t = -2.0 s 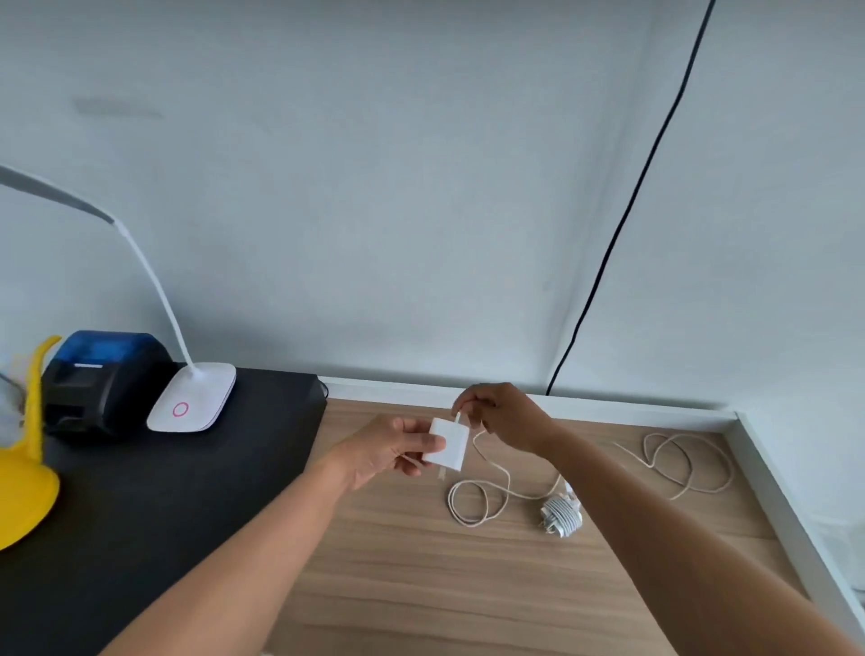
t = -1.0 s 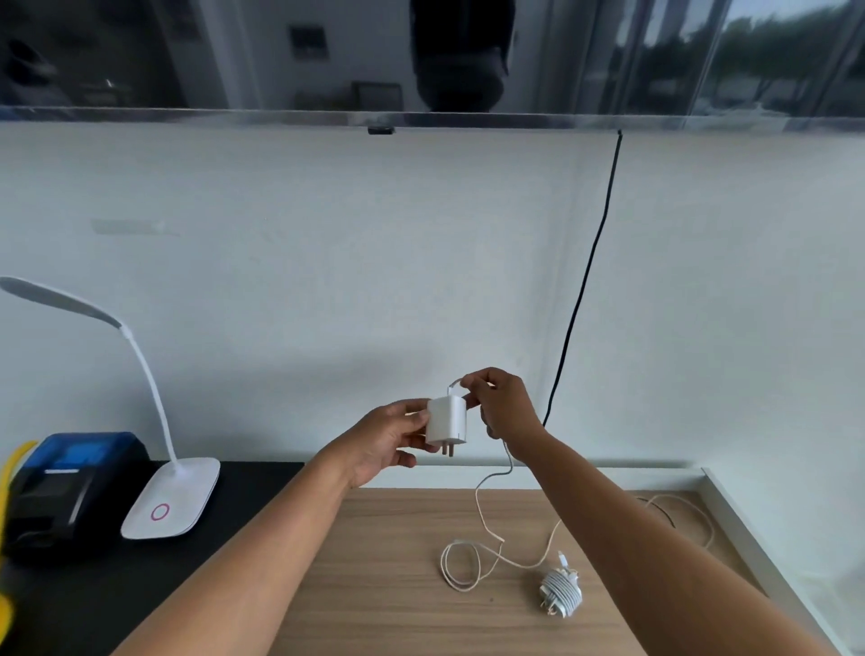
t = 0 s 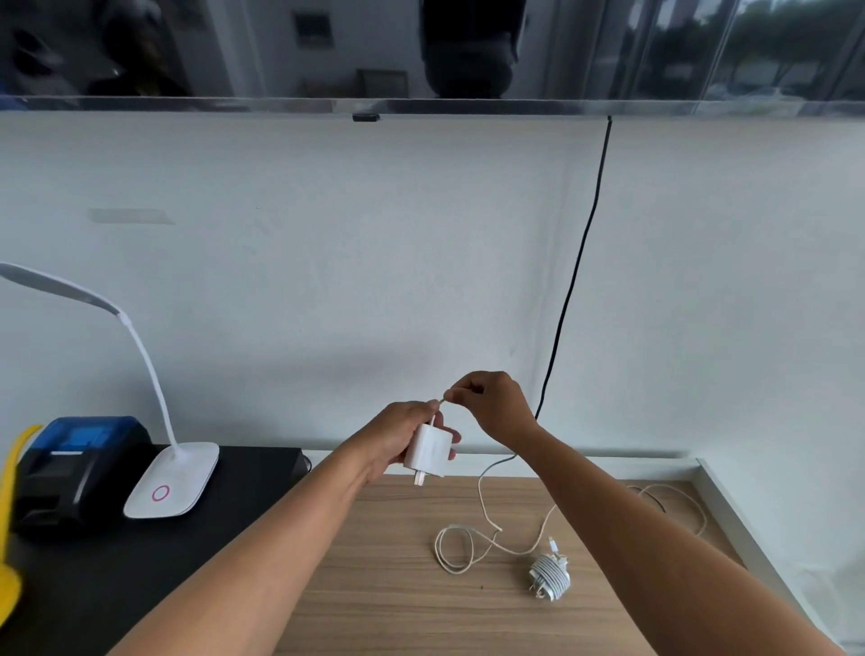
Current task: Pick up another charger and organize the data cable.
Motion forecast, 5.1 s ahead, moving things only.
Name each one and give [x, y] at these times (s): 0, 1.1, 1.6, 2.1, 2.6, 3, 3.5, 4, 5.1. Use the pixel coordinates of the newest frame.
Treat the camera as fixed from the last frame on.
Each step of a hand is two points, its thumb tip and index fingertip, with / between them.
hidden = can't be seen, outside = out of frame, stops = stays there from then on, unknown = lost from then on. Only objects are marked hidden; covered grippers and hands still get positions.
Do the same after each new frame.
white charger with data cable: [428, 450] [328, 408] [375, 432] [346, 408] [323, 398] [283, 384] [263, 375] [274, 355] [242, 336]
left hand: [439, 401]/[438, 425] [357, 363]/[368, 370] [422, 388]/[424, 406] [390, 362]/[392, 378] [352, 352]/[359, 365] [300, 337]/[310, 347] [281, 324]/[291, 332] [292, 303]/[303, 311] [254, 282]/[266, 289]
right hand: [449, 393]/[450, 401] [454, 407]/[446, 427] [430, 378]/[447, 395] [462, 427]/[455, 429] [483, 430]/[474, 442] [500, 440]/[496, 442] [494, 446]/[496, 439] [482, 452]/[479, 464] [514, 451]/[507, 447]

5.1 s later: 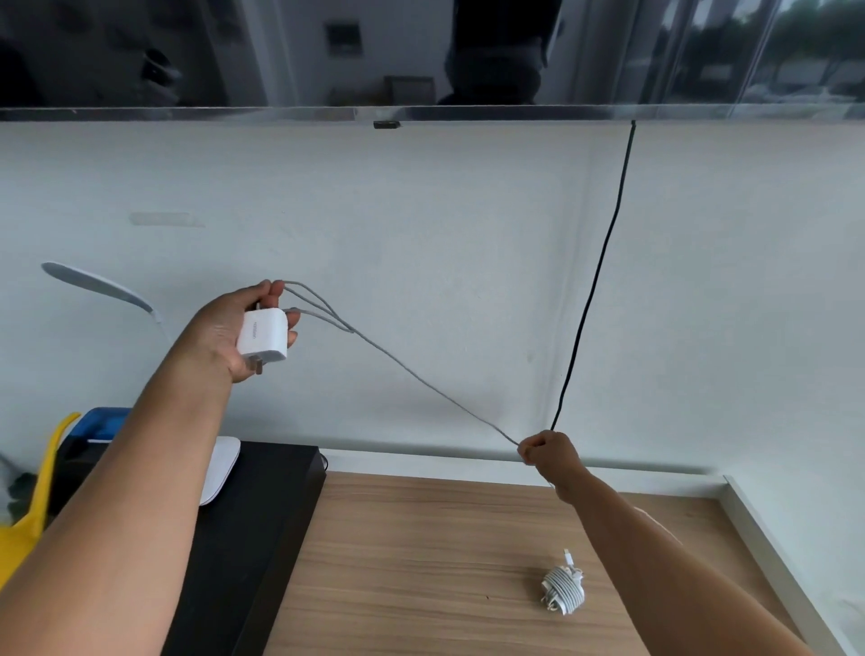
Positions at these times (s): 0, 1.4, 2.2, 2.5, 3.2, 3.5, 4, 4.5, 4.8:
white charger with data cable: [264, 335] [327, 383] [374, 429] [384, 440] [383, 400] [355, 383] [349, 386] [381, 425] [387, 430]
left hand: [277, 283]/[287, 291] [361, 329]/[376, 334] [422, 392]/[418, 399] [433, 407]/[431, 415] [418, 351]/[419, 361] [381, 333]/[388, 343] [380, 336]/[380, 344] [428, 386]/[423, 395] [441, 396]/[439, 408]
right hand: [530, 459]/[522, 455] [501, 406]/[498, 417] [439, 392]/[434, 394] [438, 383]/[451, 382] [444, 382]/[485, 400] [502, 377]/[500, 383] [477, 414]/[473, 419] [437, 378]/[448, 384] [447, 374]/[454, 381]

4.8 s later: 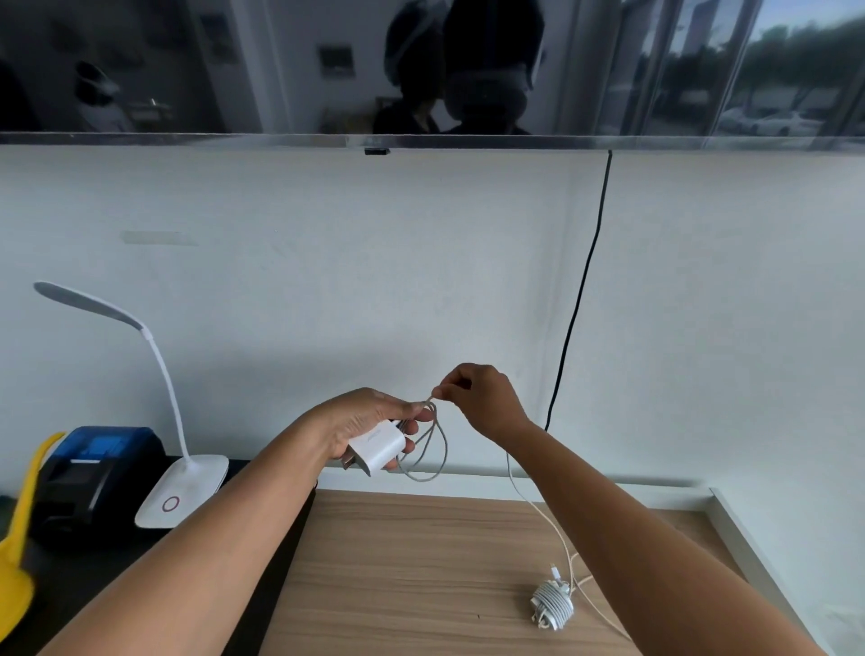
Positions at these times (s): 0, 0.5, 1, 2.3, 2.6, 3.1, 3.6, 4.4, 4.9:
white charger with data cable: [377, 446] [326, 411] [334, 401] [312, 404] [294, 387] [349, 415] [371, 445] [330, 407] [345, 413]
left hand: [430, 412]/[428, 424] [361, 363]/[363, 372] [362, 354]/[368, 360] [341, 356]/[346, 363] [307, 339]/[314, 345] [384, 367]/[385, 379] [418, 396]/[422, 413] [363, 356]/[367, 364] [377, 362]/[381, 371]
right hand: [436, 390]/[443, 397] [503, 398]/[495, 401] [490, 446]/[483, 442] [498, 402]/[499, 410] [515, 409]/[517, 421] [441, 397]/[435, 419] [431, 387]/[456, 392] [502, 407]/[489, 414] [468, 438]/[477, 443]

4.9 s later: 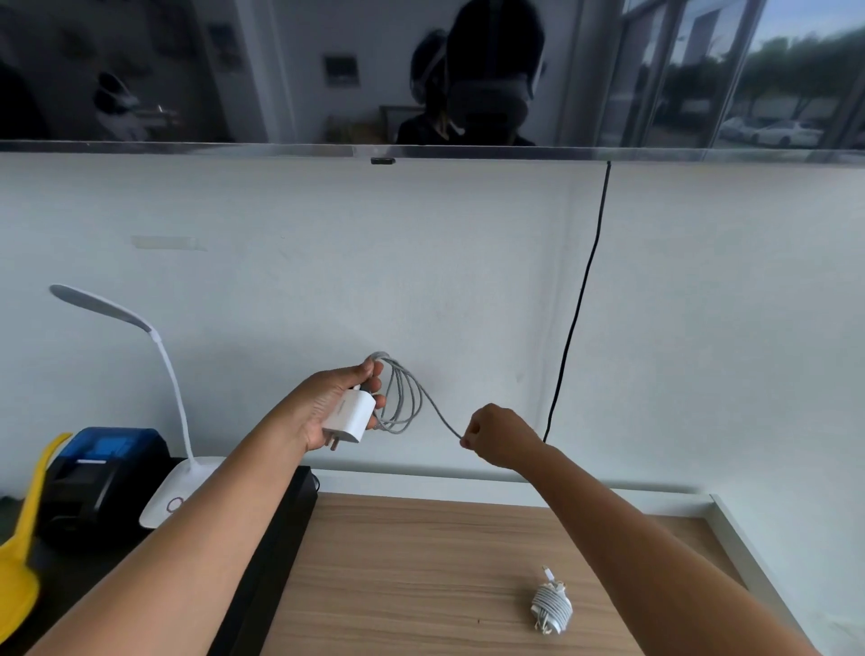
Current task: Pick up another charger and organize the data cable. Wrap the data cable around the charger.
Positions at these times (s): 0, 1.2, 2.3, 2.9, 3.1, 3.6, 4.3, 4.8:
white charger with data cable: [349, 415] [398, 478] [406, 638] [408, 646] [406, 623] [417, 553] [447, 478] [451, 465]
left hand: [380, 365]/[385, 374] [432, 433]/[435, 440] [443, 589]/[433, 593] [423, 574]/[414, 605] [408, 544]/[412, 565] [424, 532]/[431, 523] [440, 484]/[446, 472] [443, 468]/[448, 458]
right hand: [469, 441]/[478, 447] [455, 427]/[452, 421] [464, 565]/[462, 574] [465, 578]/[449, 556] [438, 577]/[430, 580] [445, 507]/[436, 513] [453, 433]/[447, 437] [457, 427]/[454, 433]

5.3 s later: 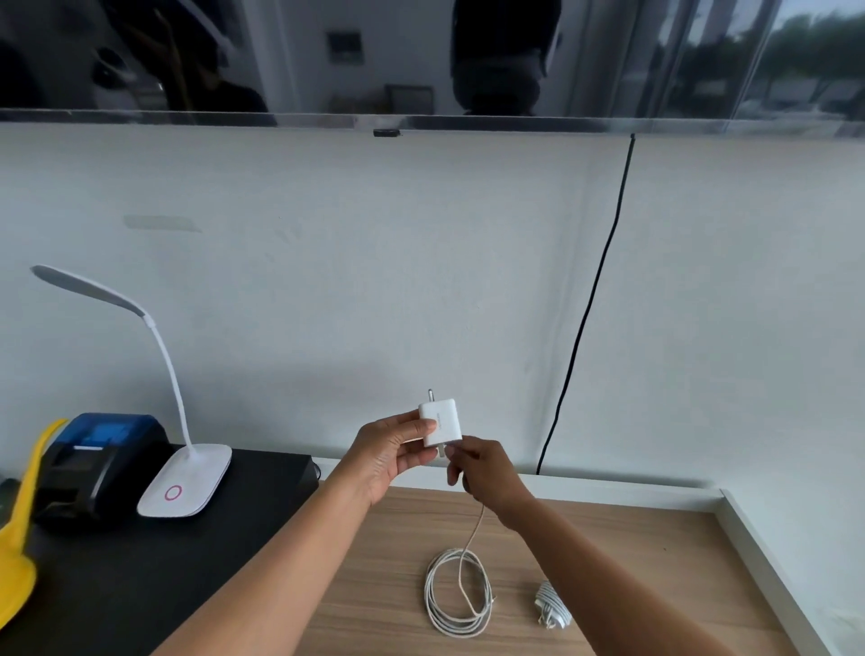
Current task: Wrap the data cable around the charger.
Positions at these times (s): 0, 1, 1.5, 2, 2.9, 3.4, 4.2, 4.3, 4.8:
white charger with data cable: [441, 422] [429, 449] [459, 461] [431, 407] [439, 443] [444, 418] [432, 413] [430, 415] [422, 427]
left hand: [434, 428]/[433, 418] [425, 445]/[423, 425] [448, 456]/[456, 432] [422, 411]/[425, 396] [428, 443]/[436, 421] [435, 422]/[441, 405] [424, 408]/[433, 411] [430, 404]/[435, 415] [422, 423]/[428, 434]
right hand: [451, 451]/[433, 454] [451, 427]/[450, 437] [479, 406]/[471, 413] [444, 440]/[441, 456] [458, 398]/[455, 407] [467, 412]/[456, 424] [446, 407]/[462, 438] [442, 408]/[462, 438] [430, 410]/[472, 435]

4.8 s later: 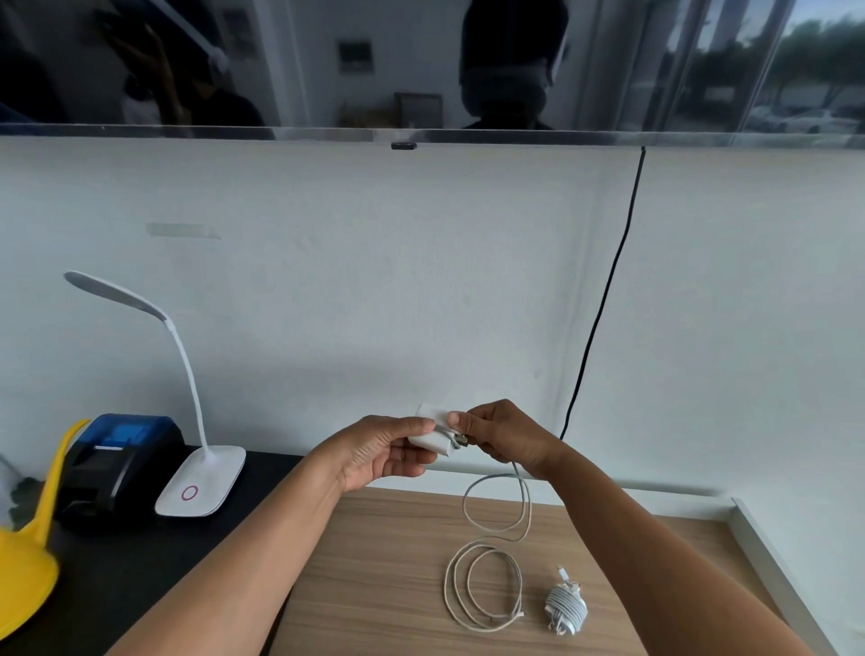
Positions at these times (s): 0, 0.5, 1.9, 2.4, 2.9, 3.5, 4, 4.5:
white charger with data cable: [435, 430] [434, 436] [421, 416] [437, 428] [438, 447] [418, 406] [437, 412] [439, 440]
left hand: [435, 426]/[440, 438] [442, 441]/[445, 445] [432, 416]/[426, 419] [447, 430]/[446, 436] [448, 445]/[441, 453] [429, 397]/[422, 405] [444, 404]/[450, 413] [447, 439]/[442, 438]
right hand: [443, 414]/[484, 439] [441, 420]/[481, 434] [456, 439]/[443, 449] [458, 461]/[448, 480] [463, 419]/[472, 430] [457, 426]/[451, 436] [449, 442]/[441, 459] [460, 404]/[474, 417]

